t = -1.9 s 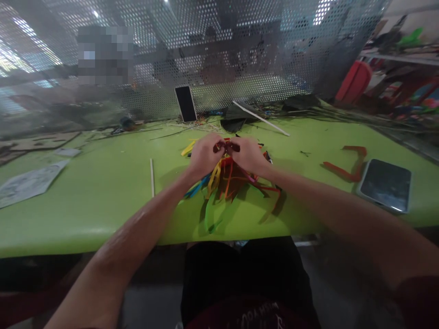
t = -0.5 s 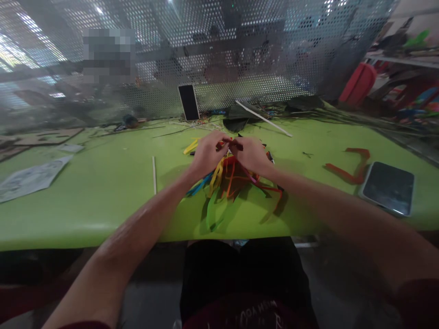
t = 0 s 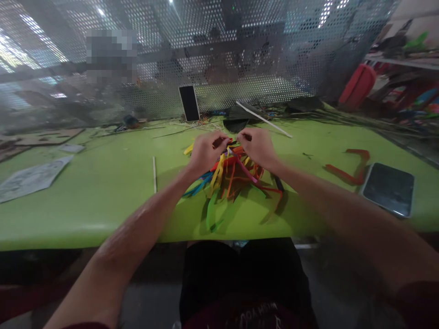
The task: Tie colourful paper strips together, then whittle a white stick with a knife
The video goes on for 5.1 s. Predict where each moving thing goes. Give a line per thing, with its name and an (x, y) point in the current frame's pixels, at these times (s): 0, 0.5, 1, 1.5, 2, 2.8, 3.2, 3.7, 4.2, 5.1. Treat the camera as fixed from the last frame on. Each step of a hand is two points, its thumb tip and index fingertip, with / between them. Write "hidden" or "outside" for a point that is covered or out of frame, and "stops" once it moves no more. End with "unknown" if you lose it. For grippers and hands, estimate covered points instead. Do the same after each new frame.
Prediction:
left hand: (229, 140)/(228, 143) (235, 150)/(239, 149) (230, 133)/(232, 132) (228, 143)/(231, 143) (232, 147)/(232, 148) stops
right hand: (241, 134)/(238, 142) (249, 130)/(247, 140) (234, 153)/(226, 156) (232, 142)/(224, 144) (237, 133)/(231, 135) (237, 141)/(233, 143) stops

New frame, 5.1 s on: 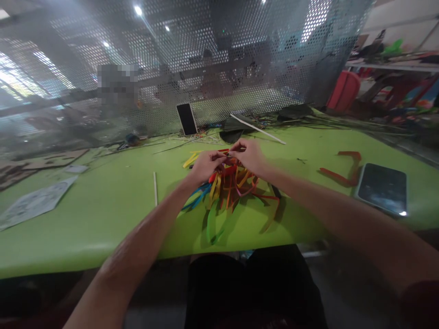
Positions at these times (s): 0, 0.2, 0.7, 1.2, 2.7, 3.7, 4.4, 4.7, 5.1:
left hand: (227, 158)/(229, 161) (227, 159)/(229, 161) (227, 158)/(228, 159) (226, 158)/(228, 159) (224, 153)/(224, 155) (215, 149)/(212, 152) (220, 150)/(218, 154) (220, 150)/(218, 155) (224, 151)/(222, 155)
right hand: (230, 152)/(231, 153) (228, 154)/(229, 155) (223, 154)/(229, 156) (228, 157)/(230, 161) (230, 159)/(228, 153) (235, 151)/(232, 148) (233, 149)/(235, 144) unknown

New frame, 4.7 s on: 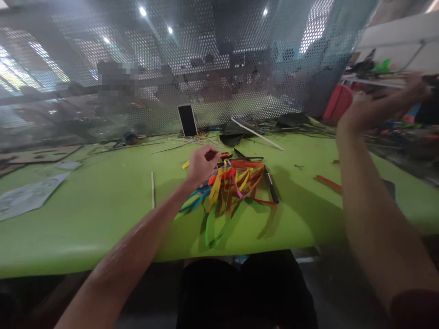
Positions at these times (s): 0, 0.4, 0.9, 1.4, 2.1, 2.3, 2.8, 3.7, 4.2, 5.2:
left hand: (221, 153)/(218, 157) (225, 154)/(222, 158) (225, 154)/(223, 159) (225, 159)/(222, 163) (221, 161)/(219, 163) (223, 159)/(221, 162) (226, 162)/(227, 163) (225, 156)/(225, 159) (227, 159)/(229, 160) (225, 163)/(228, 164)

